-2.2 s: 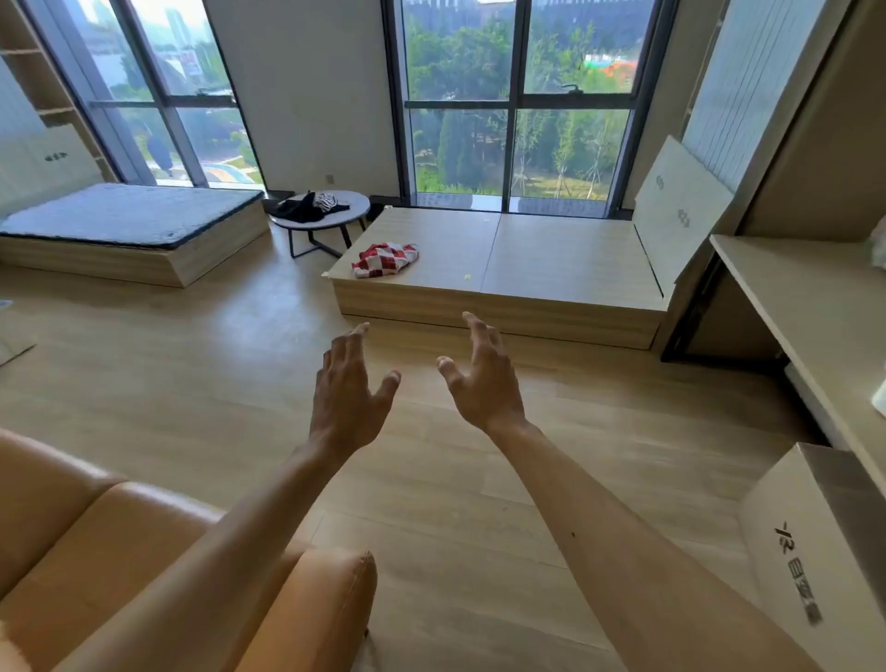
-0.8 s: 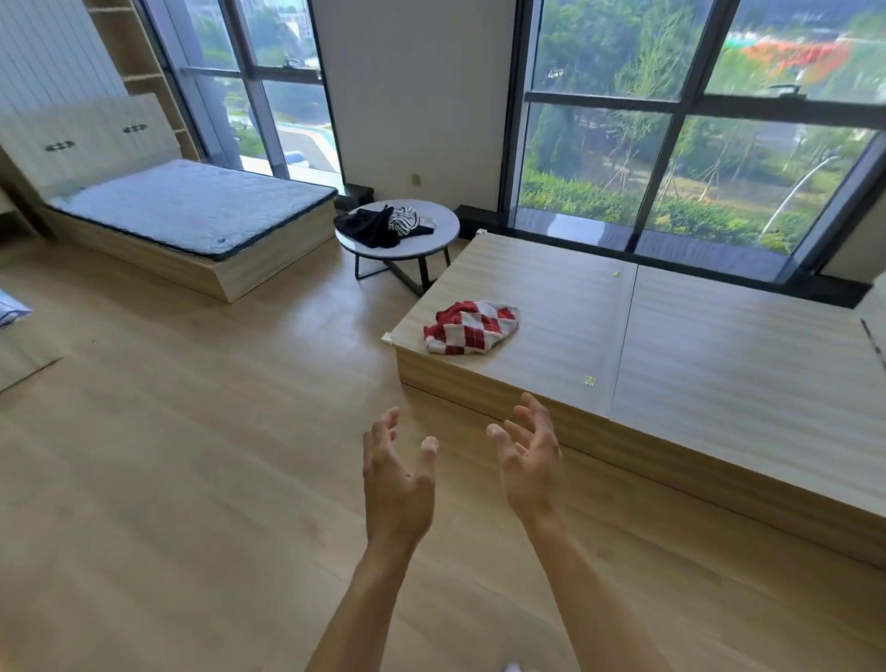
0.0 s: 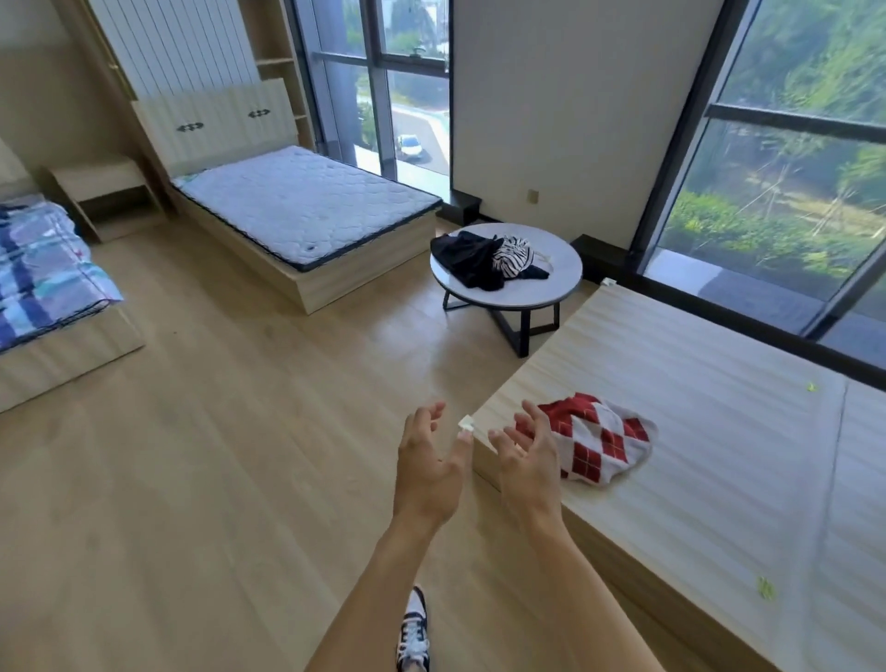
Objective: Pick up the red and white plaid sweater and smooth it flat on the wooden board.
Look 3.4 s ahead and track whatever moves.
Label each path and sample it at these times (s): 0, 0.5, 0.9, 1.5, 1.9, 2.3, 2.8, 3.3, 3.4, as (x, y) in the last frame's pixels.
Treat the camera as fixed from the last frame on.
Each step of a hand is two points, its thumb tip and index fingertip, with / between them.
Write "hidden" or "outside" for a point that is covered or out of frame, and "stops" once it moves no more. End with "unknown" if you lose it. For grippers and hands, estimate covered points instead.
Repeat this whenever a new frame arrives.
red and white plaid sweater: (592, 438) (592, 438) (592, 438) (592, 438) (592, 438) (592, 438) (598, 435) (590, 394) (597, 361)
left hand: (464, 424)/(447, 397) (433, 268)/(427, 256) (442, 204)/(440, 197) (521, 198)/(526, 196) (573, 239)/(579, 245) (566, 300)/(567, 305) (570, 340)/(571, 346) (568, 336)/(568, 340) (582, 320)/(580, 326)
right hand: (492, 424)/(522, 396) (453, 282)/(478, 275) (453, 213)/(470, 211) (528, 220)/(545, 227) (567, 269)/(577, 284) (571, 332)/(574, 351) (567, 395)/(593, 419) (600, 378)/(618, 383) (609, 345)/(624, 344)

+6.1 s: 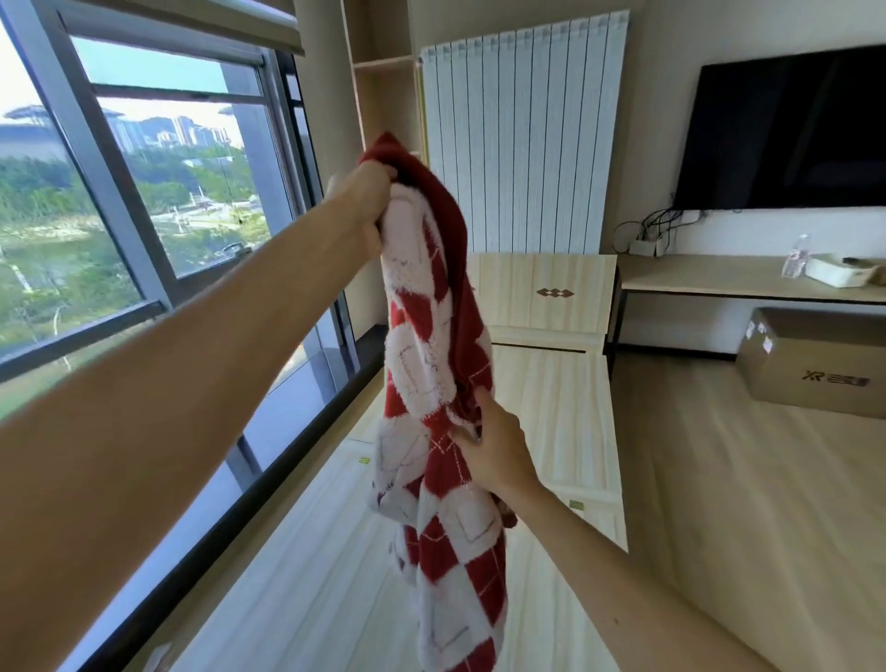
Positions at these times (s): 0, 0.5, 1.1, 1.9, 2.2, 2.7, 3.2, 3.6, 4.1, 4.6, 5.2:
red and white plaid sweater: (440, 443) (429, 416) (387, 387) (438, 416) (485, 397) (493, 424) (461, 410) (461, 438) (480, 567) (432, 598) (432, 598)
left hand: (394, 175)/(397, 184) (396, 244)/(356, 207) (328, 251)/(333, 255) (289, 329)/(282, 354) (437, 312)/(445, 227) (514, 274)/(500, 275) (365, 302)/(359, 291) (377, 358)/(355, 338) (358, 495)/(345, 479) (364, 512)/(360, 493) (422, 659)/(412, 623)
right hand: (451, 419)/(456, 393) (441, 323)/(441, 321) (391, 299)/(408, 239) (439, 186)/(403, 163) (425, 118)/(410, 137) (532, 221)/(507, 242) (541, 209)/(540, 215) (561, 262)/(574, 254) (548, 449)/(541, 459) (496, 489)/(493, 497) (455, 620)/(467, 588)

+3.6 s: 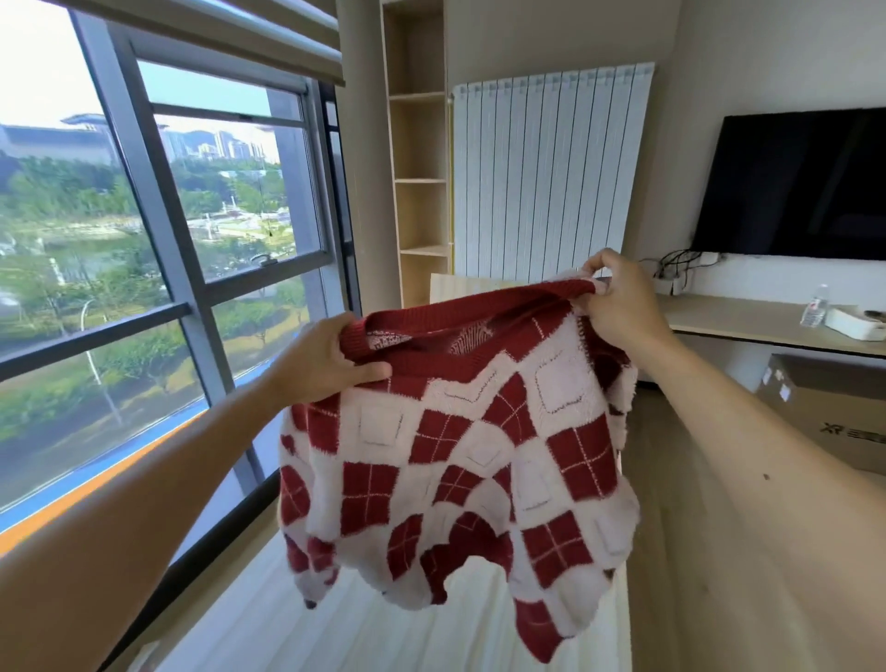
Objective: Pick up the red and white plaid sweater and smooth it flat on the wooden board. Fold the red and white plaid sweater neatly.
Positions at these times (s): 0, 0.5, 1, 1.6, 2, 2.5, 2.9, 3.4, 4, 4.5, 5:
red and white plaid sweater: (464, 457) (475, 586) (423, 611) (422, 621) (429, 639) (419, 635) (408, 638) (429, 631) (420, 651) (463, 650) (454, 640)
left hand: (390, 374)/(372, 354) (361, 504)/(350, 487) (364, 523)/(362, 505) outside/(401, 645) outside outside/(450, 634) (497, 645)/(495, 614) (518, 614)/(531, 622) (415, 651)/(409, 632) (386, 623)/(380, 635) (351, 534)/(353, 529)
right hand: (570, 298)/(583, 291) (547, 476)/(539, 485) (494, 512)/(491, 520) (444, 646)/(459, 615) (488, 660)/(500, 644) (575, 647)/(594, 633) (581, 660)/(619, 667) (537, 573)/(539, 580) (457, 624)/(466, 601) (499, 628)/(503, 597) (423, 626)/(441, 595)

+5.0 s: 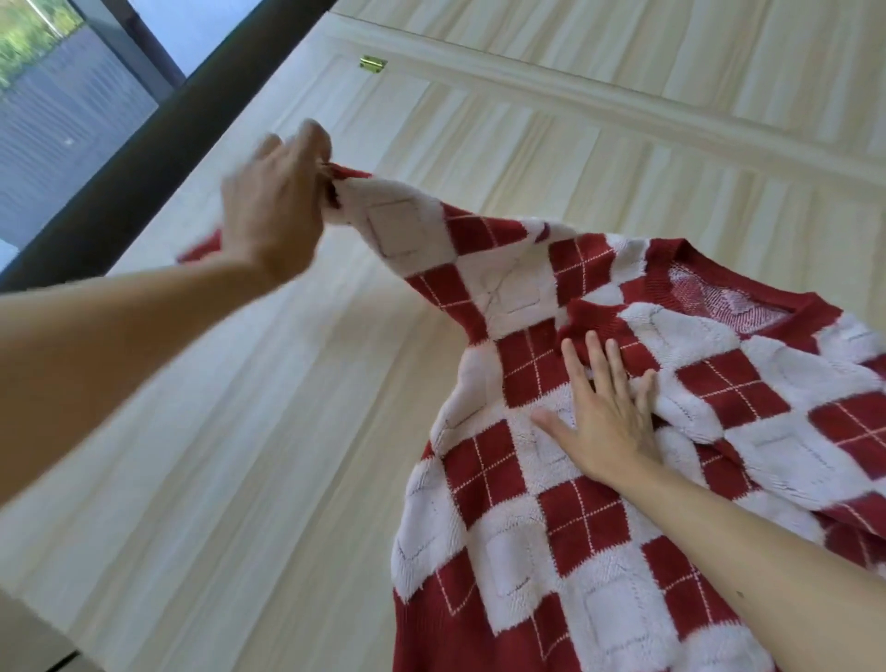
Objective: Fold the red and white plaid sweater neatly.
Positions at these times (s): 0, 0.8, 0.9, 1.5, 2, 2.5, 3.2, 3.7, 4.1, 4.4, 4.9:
red and white plaid sweater: (644, 478) (617, 448) (602, 437) (624, 409) (696, 498) (666, 496) (811, 510) (773, 655) (686, 579) (571, 581) outside
left hand: (309, 180)/(315, 162) (312, 234)/(299, 264) (310, 231)/(293, 247) (443, 158)/(462, 114) (658, 399)/(672, 347) (597, 347)/(597, 236) (615, 274)/(608, 229) (562, 487)/(544, 436) (518, 464)/(443, 425) (407, 480)/(386, 445) outside
right hand: (531, 405)/(574, 338) (425, 371)/(451, 320) (420, 368)/(440, 323) (561, 191)/(516, 215) (819, 442)/(843, 420) (744, 415)/(835, 313) outside (797, 653)/(799, 594) (820, 553)/(870, 546) (708, 520)/(690, 464) (182, 221)/(190, 191)

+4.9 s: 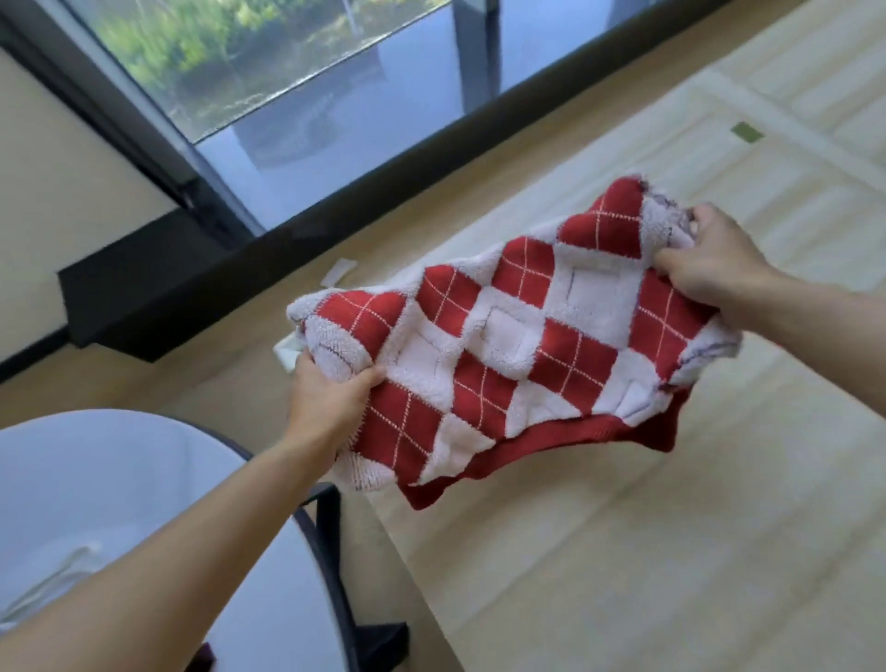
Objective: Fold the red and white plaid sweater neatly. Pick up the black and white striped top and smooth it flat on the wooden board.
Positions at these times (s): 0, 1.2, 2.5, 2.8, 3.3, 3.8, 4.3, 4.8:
left hand: (385, 367)/(338, 349) outside unknown
right hand: (656, 255)/(666, 230) outside/(69, 600) unknown

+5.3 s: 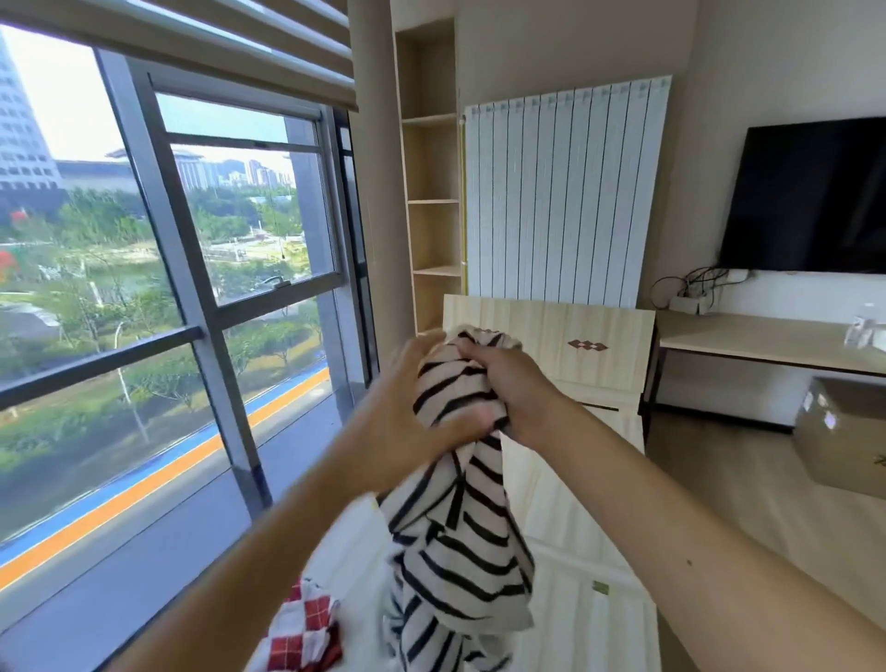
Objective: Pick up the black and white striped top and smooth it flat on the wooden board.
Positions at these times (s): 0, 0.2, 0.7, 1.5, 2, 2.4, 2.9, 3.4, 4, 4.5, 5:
black and white striped top: (457, 513) (466, 481) (424, 470) (474, 460) (467, 424) (500, 458) (531, 441) (492, 430) (489, 444) (463, 580) (457, 645)
left hand: (492, 430)/(449, 335) (423, 435)/(425, 395) (470, 282)/(481, 299) (407, 292)/(424, 317) (411, 206)/(425, 247) (498, 321)/(507, 288) (537, 176)/(529, 203) (331, 200)/(341, 198) (344, 251)/(345, 266) (365, 454)/(378, 437) (375, 511)/(379, 496)
right hand: (450, 341)/(443, 355) (444, 302)/(440, 315) (424, 346)/(437, 277) (540, 305)/(537, 291) (536, 270)/(520, 278) (476, 238)/(466, 239) (543, 367)/(540, 334) (693, 222)/(673, 220) (646, 253)/(637, 252) (584, 492)/(589, 505) (544, 514)/(534, 519)

